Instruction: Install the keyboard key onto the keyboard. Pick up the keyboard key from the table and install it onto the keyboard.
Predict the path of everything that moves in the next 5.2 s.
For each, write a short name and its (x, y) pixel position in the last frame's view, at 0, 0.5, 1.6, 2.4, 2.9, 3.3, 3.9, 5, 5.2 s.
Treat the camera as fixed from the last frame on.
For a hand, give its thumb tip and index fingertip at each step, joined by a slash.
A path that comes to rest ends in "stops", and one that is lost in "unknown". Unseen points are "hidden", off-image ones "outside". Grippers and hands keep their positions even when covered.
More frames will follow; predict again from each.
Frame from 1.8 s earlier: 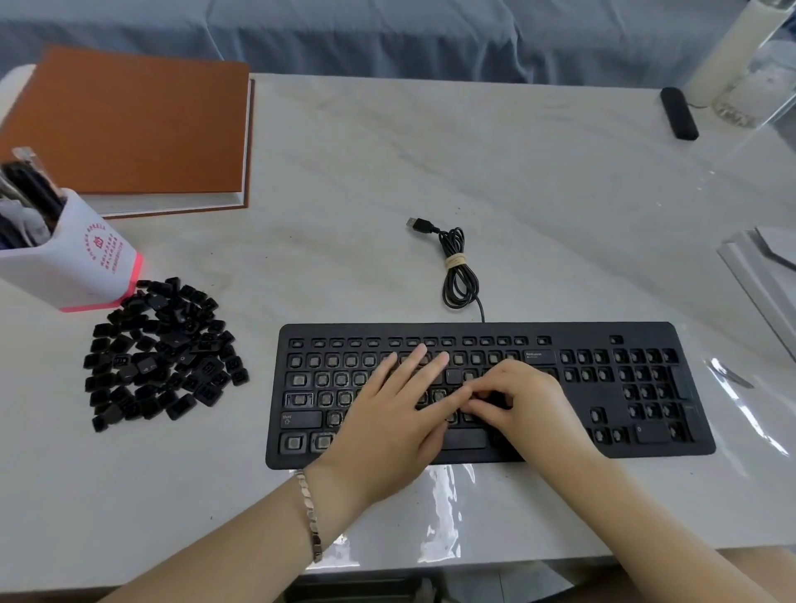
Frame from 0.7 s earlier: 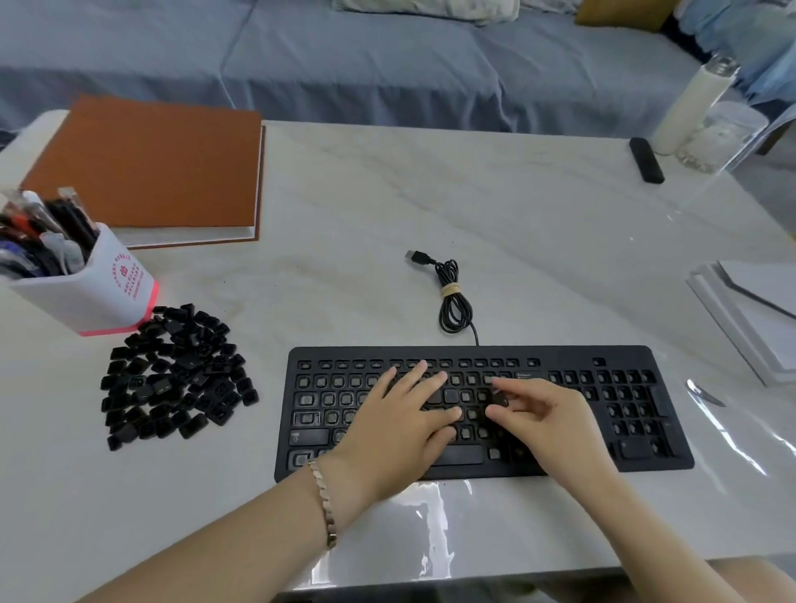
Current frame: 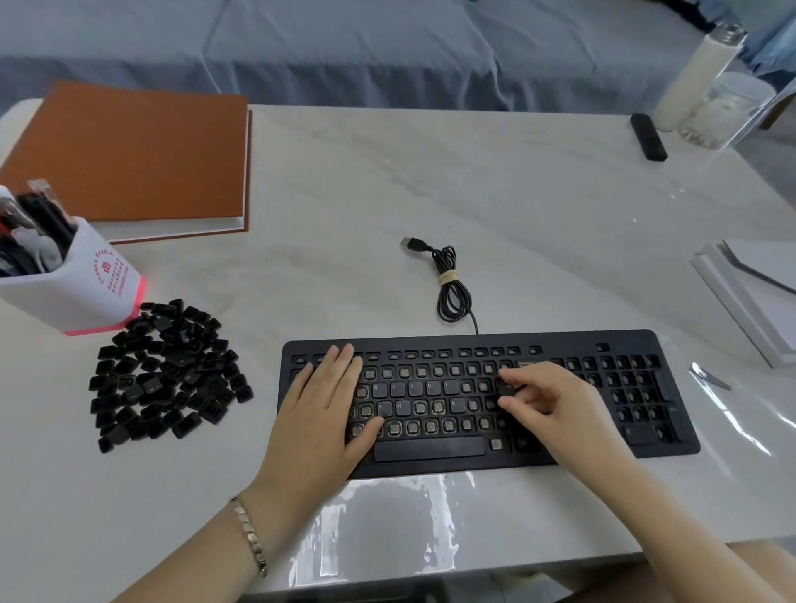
small black keycap: (505, 387) (501, 390) (475, 404) stops
wide black Caps Lock keycap: hidden hidden hidden hidden hidden hidden (216, 359) (316, 369) (333, 375)
black Page Down keycap: hidden hidden hidden hidden hidden hidden (163, 390) (254, 380) (254, 390)
left hand: (381, 402)/(359, 365) (374, 419)/(349, 370) (371, 415)/(349, 367) (371, 415)/(349, 368) (374, 414)/(352, 370) (202, 410)/(186, 372) (177, 385)/(173, 364) (261, 390)/(265, 364) (269, 390)/(286, 373)
right hand: (499, 400)/(492, 375) (491, 399)/(487, 382) (467, 410)/(458, 392) (465, 404)/(466, 394) (465, 400)/(468, 396) (296, 375)/(280, 373) (205, 353)/(203, 342) (324, 377)/(308, 354) (324, 399)/(318, 357)

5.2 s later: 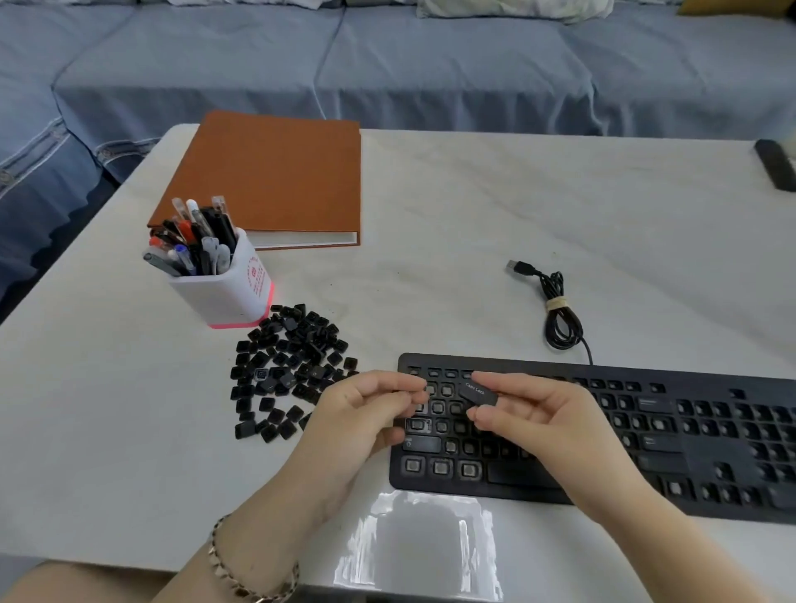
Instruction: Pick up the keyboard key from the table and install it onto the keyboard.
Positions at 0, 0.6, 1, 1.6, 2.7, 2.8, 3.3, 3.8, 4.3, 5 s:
wide black Caps Lock keycap: (478, 393) (461, 424) (437, 411) (419, 424) stops
black Page Down keycap: (401, 398) (395, 426) hidden hidden hidden hidden hidden hidden (394, 385) (489, 364)
left hand: (407, 399)/(429, 386) (442, 414)/(450, 429) (388, 411)/(388, 401) (401, 407)/(410, 433) (411, 409)/(406, 436) (416, 406)/(402, 429) (413, 410)/(400, 428) (411, 411)/(400, 428) (398, 387)/(408, 354) (496, 386)/(485, 322)
right hand: (468, 414)/(463, 374) (457, 439)/(450, 415) (434, 420)/(434, 402) (415, 422)/(413, 401) (416, 419)/(413, 402) (417, 421)/(413, 407) (416, 420)/(436, 342) (413, 418)/(437, 336) (460, 376)/(452, 355) (506, 376)/(507, 357)

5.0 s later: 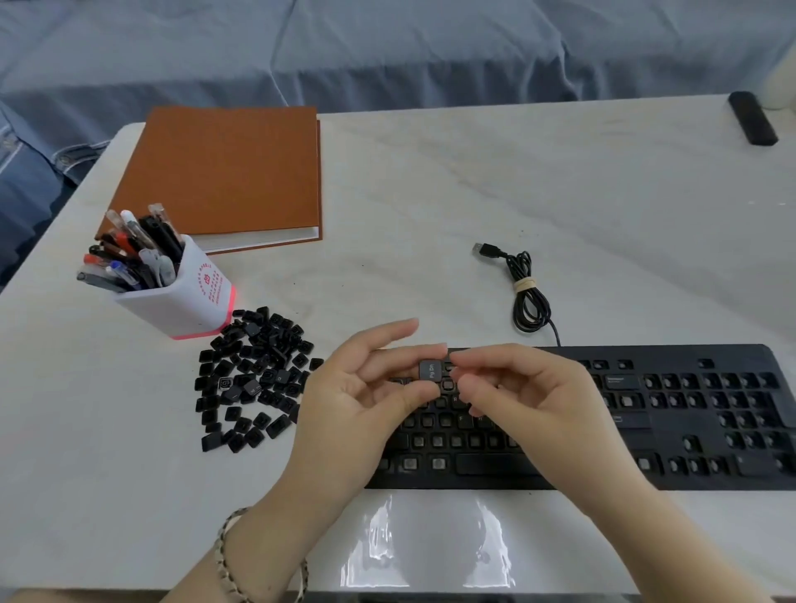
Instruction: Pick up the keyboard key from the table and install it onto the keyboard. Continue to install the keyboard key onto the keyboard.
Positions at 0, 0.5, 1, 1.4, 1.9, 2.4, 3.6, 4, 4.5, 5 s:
black Page Down keycap: (430, 370) (509, 392) (740, 401) (737, 402) (728, 404) (729, 404) hidden hidden hidden (698, 410)
black Windows logo keycap: hidden hidden hidden hidden hidden hidden (308, 385) (299, 375) (406, 379) (439, 388)
small black keycap: hidden hidden hidden hidden hidden hidden (251, 394) (271, 377) (335, 385) (369, 396)
left hand: (437, 394)/(426, 325) (488, 399)/(511, 344) (529, 400)/(509, 372) (524, 396)/(503, 372) (521, 395)/(502, 370) (523, 394)/(503, 372) (259, 394)/(260, 379) (262, 381)/(269, 367) (352, 403)/(344, 361) (374, 398)/(394, 380)
right hand: (452, 380)/(446, 364) (496, 393)/(494, 375) (698, 406)/(702, 380) (703, 404)/(701, 389) (692, 405)/(688, 391) (710, 417)/(700, 401) (308, 386)/(309, 373) (301, 374)/(291, 372) (411, 363)/(392, 367) (447, 378)/(422, 380)

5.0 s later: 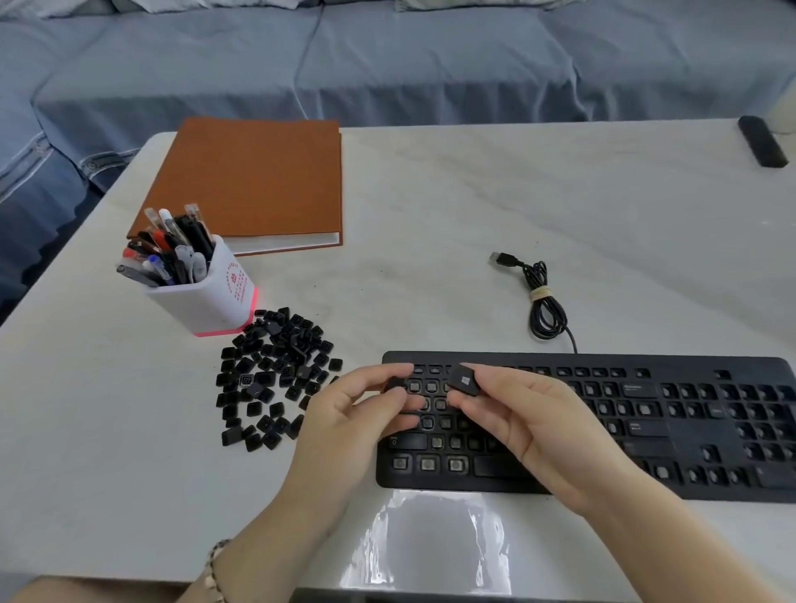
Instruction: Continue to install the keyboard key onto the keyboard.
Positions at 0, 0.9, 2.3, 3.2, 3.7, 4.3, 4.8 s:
black Windows logo keycap: (464, 379) (437, 457) (426, 463) hidden hidden hidden hidden
small black keycap: (396, 385) hidden hidden (451, 437) (474, 443) (539, 380) (520, 385)
left hand: (399, 388)/(420, 370) (362, 437)/(378, 455) (417, 448)/(386, 453) (450, 449)/(461, 421) (472, 449)/(468, 436) (492, 429)/(486, 391) (455, 428)/(437, 379)
right hand: (471, 369)/(448, 371) (435, 471)/(431, 447) (430, 464)/(426, 459) (452, 447)/(449, 417) (469, 459)/(461, 436) (532, 388)/(530, 372) (512, 387)/(505, 372)

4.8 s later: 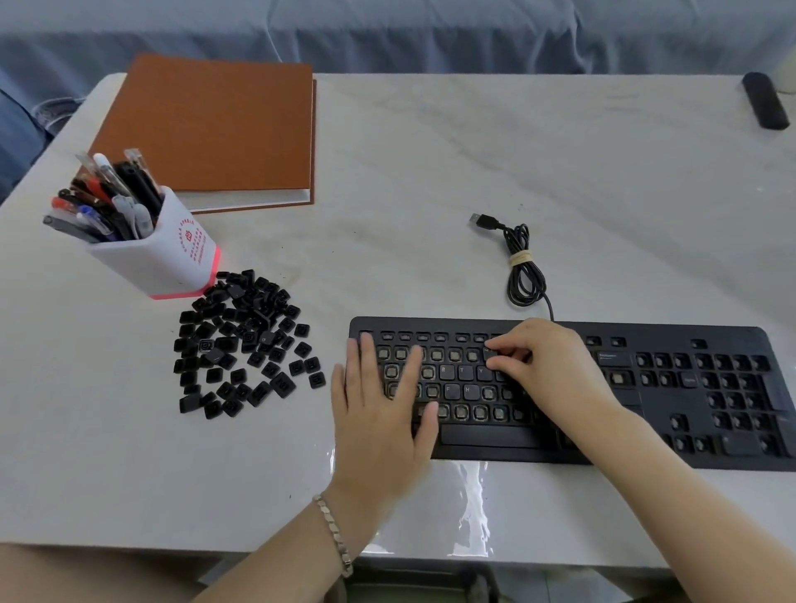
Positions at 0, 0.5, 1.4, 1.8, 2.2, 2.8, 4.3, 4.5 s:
left hand: (424, 396)/(407, 346) (412, 395)/(361, 353) (410, 393)/(362, 352) (412, 395)/(364, 354) (412, 395)/(363, 354) (411, 394)/(363, 352) (412, 396)/(363, 354) (410, 386)/(368, 350)
right hand: (484, 355)/(479, 340) (489, 350)/(485, 336) (497, 352)/(497, 341) (487, 355)/(483, 350) (488, 347)/(484, 348) (488, 354)/(483, 340) (498, 366)/(494, 350) (491, 364)/(494, 357)

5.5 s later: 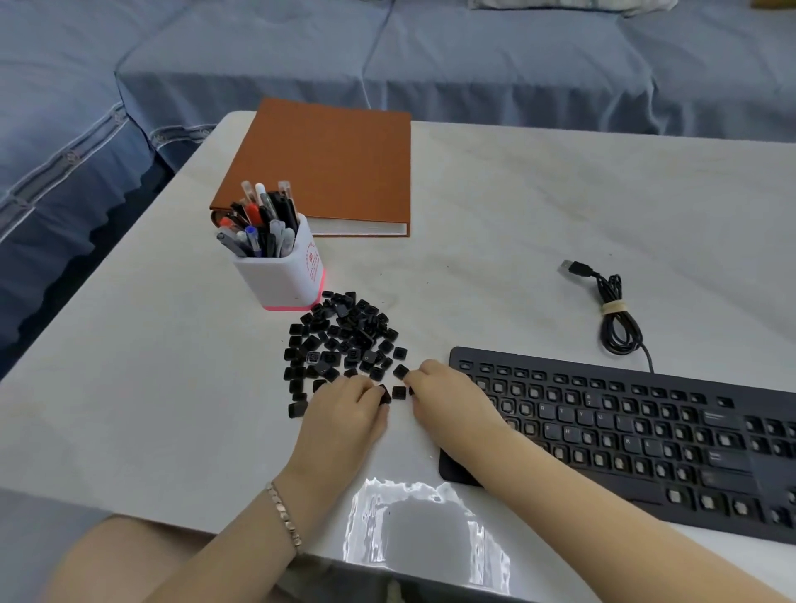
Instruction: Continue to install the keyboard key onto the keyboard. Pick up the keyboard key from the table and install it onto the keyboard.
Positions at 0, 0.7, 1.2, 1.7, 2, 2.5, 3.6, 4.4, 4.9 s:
black Alt keycap: (383, 394) (432, 370) (487, 413) (525, 441) (538, 450) (575, 462) (523, 470) stops
small black keycap: (409, 388) (490, 369) (555, 409) (683, 469) (719, 467) (666, 486) hidden hidden hidden
left hand: (380, 397)/(373, 401) (426, 362)/(441, 367) (488, 400)/(492, 391) (526, 448)/(542, 425) (542, 459)/(556, 440) (576, 486)/(583, 451) (482, 455)/(469, 406) (513, 467)/(454, 389) (514, 464)/(455, 385)
right hand: (420, 384)/(408, 376) (487, 386)/(483, 354) (545, 417)/(545, 390) (655, 479)/(661, 448) (694, 472)/(709, 454) (616, 492)/(616, 467) (520, 470)/(517, 436) (522, 466)/(517, 441) (523, 472)/(516, 458)

